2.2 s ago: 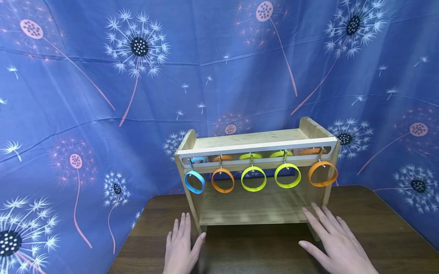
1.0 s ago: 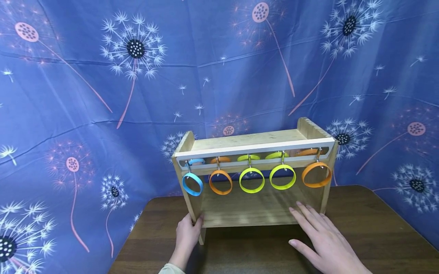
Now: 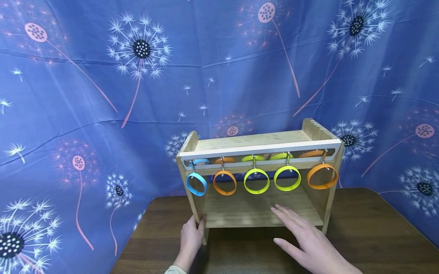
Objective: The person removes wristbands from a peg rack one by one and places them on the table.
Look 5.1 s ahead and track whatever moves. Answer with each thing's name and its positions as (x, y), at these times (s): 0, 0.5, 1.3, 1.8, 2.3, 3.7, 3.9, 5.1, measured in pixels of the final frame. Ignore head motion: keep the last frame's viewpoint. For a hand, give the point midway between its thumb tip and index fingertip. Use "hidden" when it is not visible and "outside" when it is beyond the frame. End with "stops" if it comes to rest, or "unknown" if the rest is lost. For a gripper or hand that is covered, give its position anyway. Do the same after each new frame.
right hand: (277, 226) (263, 223) (251, 218) (241, 217) (232, 213) (210, 198) (210, 196) (207, 192)

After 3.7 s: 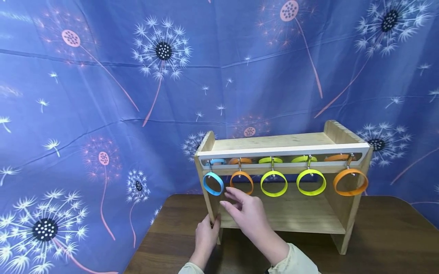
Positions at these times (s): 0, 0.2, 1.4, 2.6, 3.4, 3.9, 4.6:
blue wristband: (213, 183) (213, 183) (212, 184) (212, 187) (219, 201) (233, 210) (258, 223)
right hand: (226, 198) (226, 196) (223, 192) (225, 194) (232, 203) (248, 214) (277, 227)

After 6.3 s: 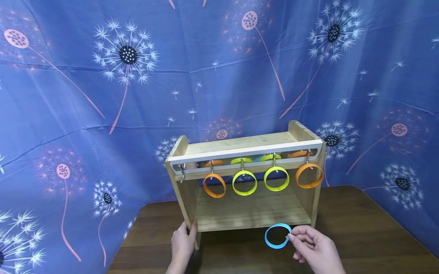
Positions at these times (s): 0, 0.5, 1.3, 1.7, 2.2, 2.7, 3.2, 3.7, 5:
blue wristband: (278, 236) (286, 237) (299, 239) (305, 240) (308, 243) (310, 247) (308, 252) stops
right hand: (296, 238) (305, 239) (318, 242) (324, 244) (327, 248) (330, 250) (332, 253) (324, 250) (304, 237)

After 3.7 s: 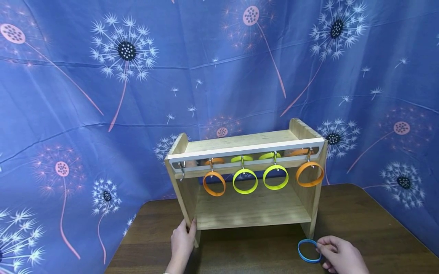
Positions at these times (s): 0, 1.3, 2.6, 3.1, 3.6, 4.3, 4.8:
right hand: (324, 249) (305, 236) (288, 227) (279, 223) (272, 220) (260, 216) (251, 213)

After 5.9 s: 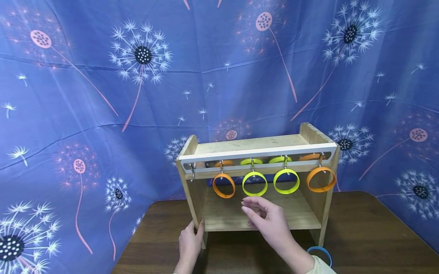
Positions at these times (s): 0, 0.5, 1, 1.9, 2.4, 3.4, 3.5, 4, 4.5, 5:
orange wristband: (224, 186) (224, 186) (224, 186) (224, 186) (226, 186) (225, 193) (226, 195) (234, 198) (242, 202) (255, 208)
right hand: (246, 207) (241, 203) (237, 197) (236, 196) (238, 194) (240, 197) (241, 197) (249, 201) (258, 205) (272, 210)

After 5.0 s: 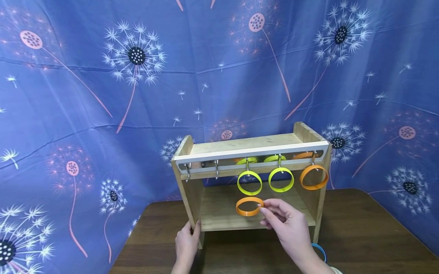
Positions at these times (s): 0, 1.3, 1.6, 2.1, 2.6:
orange wristband: (250, 206) (287, 225) (297, 230) (309, 240) (321, 251)
right hand: (266, 208) (306, 228) (316, 233) (329, 244) (341, 256)

